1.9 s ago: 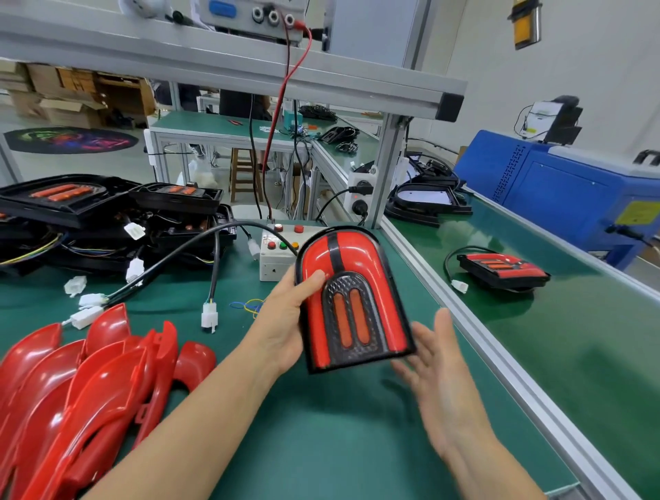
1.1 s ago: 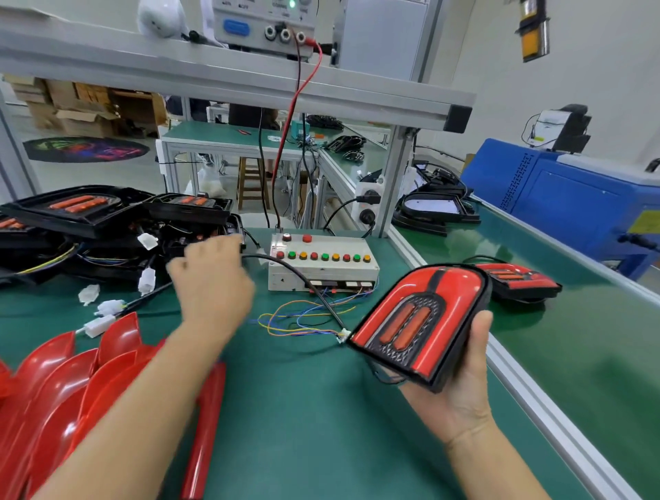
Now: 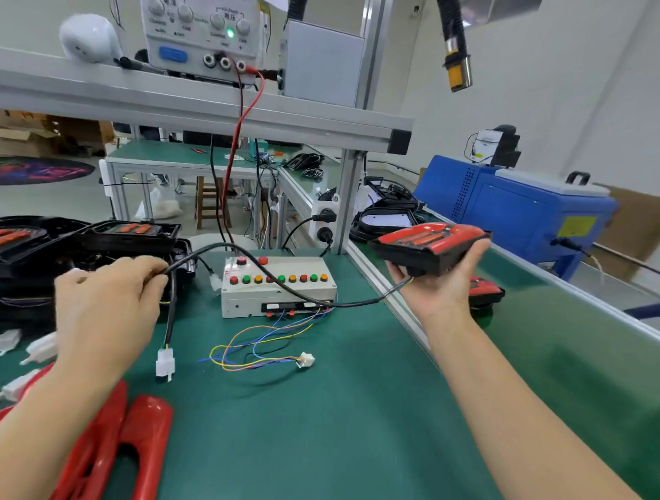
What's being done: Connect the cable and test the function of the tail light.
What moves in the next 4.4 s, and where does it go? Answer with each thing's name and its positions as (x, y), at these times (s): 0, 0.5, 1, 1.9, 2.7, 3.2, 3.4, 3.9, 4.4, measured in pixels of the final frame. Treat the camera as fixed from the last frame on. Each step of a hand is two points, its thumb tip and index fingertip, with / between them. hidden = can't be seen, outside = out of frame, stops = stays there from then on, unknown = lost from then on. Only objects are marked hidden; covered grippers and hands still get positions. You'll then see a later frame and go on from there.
red and black tail light with cable: (431, 245) (427, 243) (432, 329) (392, 325) (388, 331) stops
white test connector with coloured wires: (305, 361) (305, 361) (305, 361) (305, 361) (305, 361) (305, 361) (305, 358) (297, 344) (300, 351)
left hand: (155, 275)/(160, 268) (243, 304)/(254, 285) (306, 371)/(327, 366) (292, 439)/(337, 432) (314, 429)/(344, 415) (301, 352)/(302, 337) (296, 352)/(304, 349) (288, 346)/(297, 347) (290, 352)/(298, 355)
right hand: (483, 236)/(423, 225) (477, 227)/(419, 229) (449, 307)/(430, 316) (426, 322)/(426, 338) (281, 365)/(285, 379) (323, 340)/(320, 335) (332, 343)/(331, 361) (323, 348)/(319, 357) (317, 348)/(315, 359)

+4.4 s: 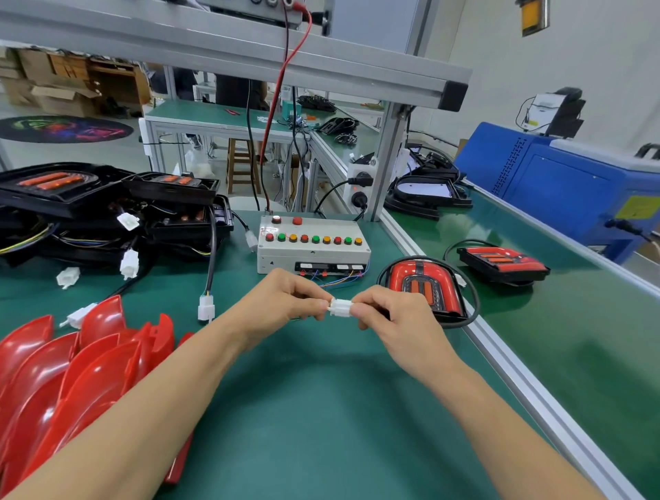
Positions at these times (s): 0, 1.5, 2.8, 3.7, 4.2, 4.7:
red and black tail light with cable: (425, 290) (424, 290) (436, 281) (425, 294) (418, 296) (417, 296)
white test connector with coloured wires: (336, 307) (262, 325) stops
left hand: (325, 307)/(334, 311) (410, 358)/(451, 301) (396, 352)/(417, 313) (258, 266)/(268, 233) (259, 259)/(269, 230) (263, 253)/(267, 238)
right hand: (353, 306)/(350, 316) (471, 270)/(437, 280) (466, 280)/(453, 279) (450, 299)/(435, 293) (445, 298)/(426, 295) (444, 299)/(426, 298)

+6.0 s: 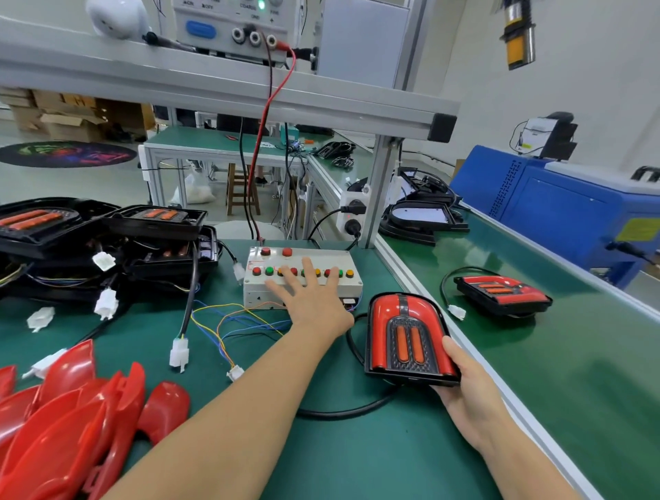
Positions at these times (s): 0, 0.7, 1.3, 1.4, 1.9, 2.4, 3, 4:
left hand: (343, 311)/(331, 262) (339, 316)/(337, 266) (331, 311)/(336, 267) stops

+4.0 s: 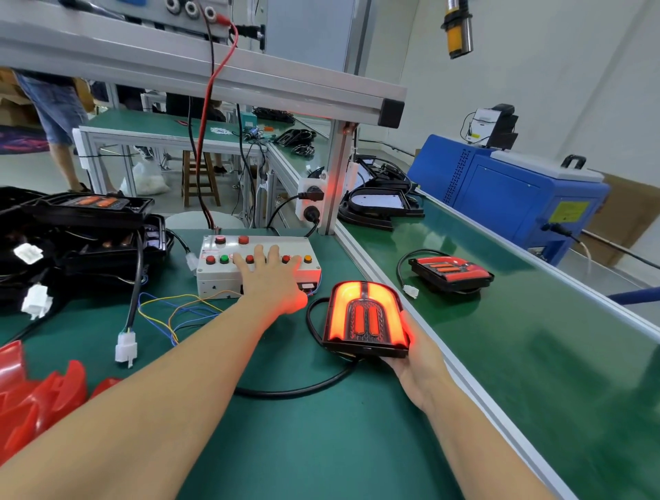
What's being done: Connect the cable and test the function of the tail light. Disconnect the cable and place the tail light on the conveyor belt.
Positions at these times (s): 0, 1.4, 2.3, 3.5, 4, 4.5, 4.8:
red and black tail light with cable: (365, 318) (354, 321) (377, 326) (377, 326) (383, 323) (366, 320) (377, 320)
white test connector with coloured wires: hidden (196, 362) (211, 325) (250, 356) stops
left hand: (294, 294)/(297, 252) (178, 349)/(213, 342) (208, 322)/(228, 309) (255, 312)/(275, 296) (358, 307)/(318, 311) (360, 329)/(343, 323) (360, 340)/(356, 315)
right hand: (400, 314)/(377, 314) (379, 314)/(378, 303) (218, 325)/(221, 330) (390, 258)/(388, 273) (404, 301)/(405, 323) (385, 318)/(379, 331) (399, 304)/(395, 306)

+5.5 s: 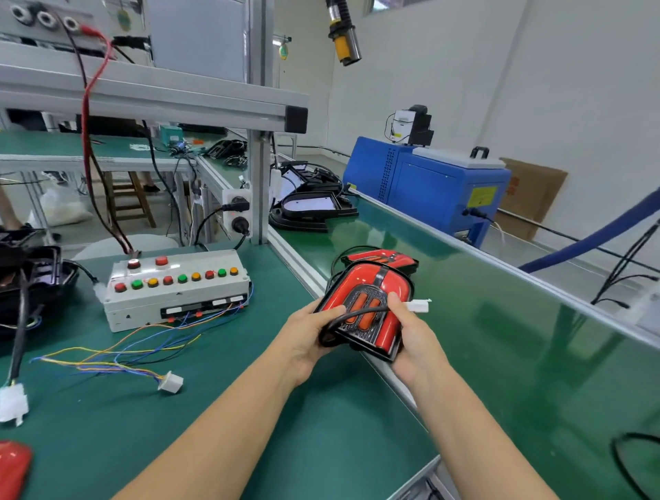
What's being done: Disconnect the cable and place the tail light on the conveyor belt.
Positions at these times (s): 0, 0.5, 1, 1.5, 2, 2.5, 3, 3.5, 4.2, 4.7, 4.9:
red and black tail light with cable: (366, 307) (411, 300) (417, 291) (417, 297) (422, 291) (422, 291) (424, 275) (398, 278) stops
left hand: (347, 310)/(349, 301) (384, 302)/(373, 282) (403, 334)/(416, 296) (405, 336)/(414, 295) (395, 325)/(401, 286) (383, 334)/(389, 286) (386, 307)/(382, 273) (360, 308)/(361, 278) (260, 324)/(254, 280) (132, 378)/(121, 320) (93, 388)/(88, 325)
right hand: (381, 296)/(369, 299) (423, 289)/(419, 294) (429, 282)/(425, 291) (431, 280)/(427, 297) (422, 331)/(428, 310) (407, 315)/(398, 279) (403, 300)/(398, 271) (404, 299)/(396, 265) (275, 307)/(280, 277) (143, 358)/(143, 312) (113, 370)/(110, 320)

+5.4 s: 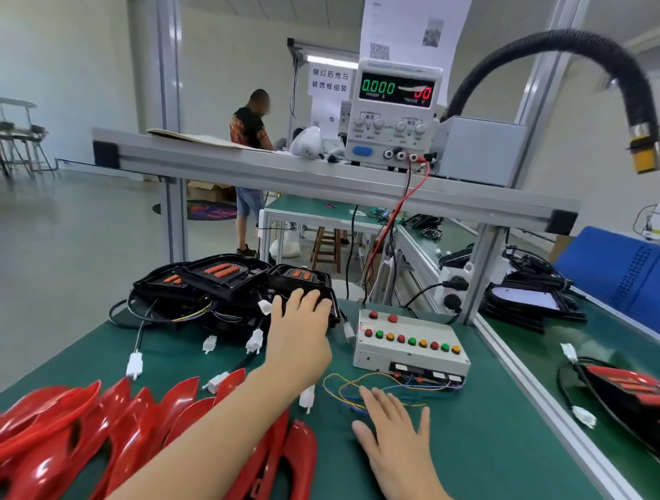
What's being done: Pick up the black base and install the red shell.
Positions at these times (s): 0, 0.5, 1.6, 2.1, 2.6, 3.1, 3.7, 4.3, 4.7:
black tail light base with cable: (300, 279) (300, 279) (305, 281) (304, 280) (322, 266) (355, 330) (428, 353) (482, 413) (470, 426)
left hand: (319, 326)/(328, 287) (295, 292)/(303, 253) (296, 284)/(308, 273) (295, 288)/(307, 270) (295, 292)/(317, 268) (331, 337)/(354, 337) (404, 470)/(390, 431) (325, 418)/(341, 417) (386, 423)/(410, 402)
right hand: (357, 413)/(362, 376) (352, 396)/(358, 361) (351, 378)/(349, 358) (354, 376)/(350, 361) (357, 329)/(367, 310) (409, 316)/(369, 323) (445, 363)/(429, 351) (496, 411)/(473, 411) (483, 431)/(467, 429)

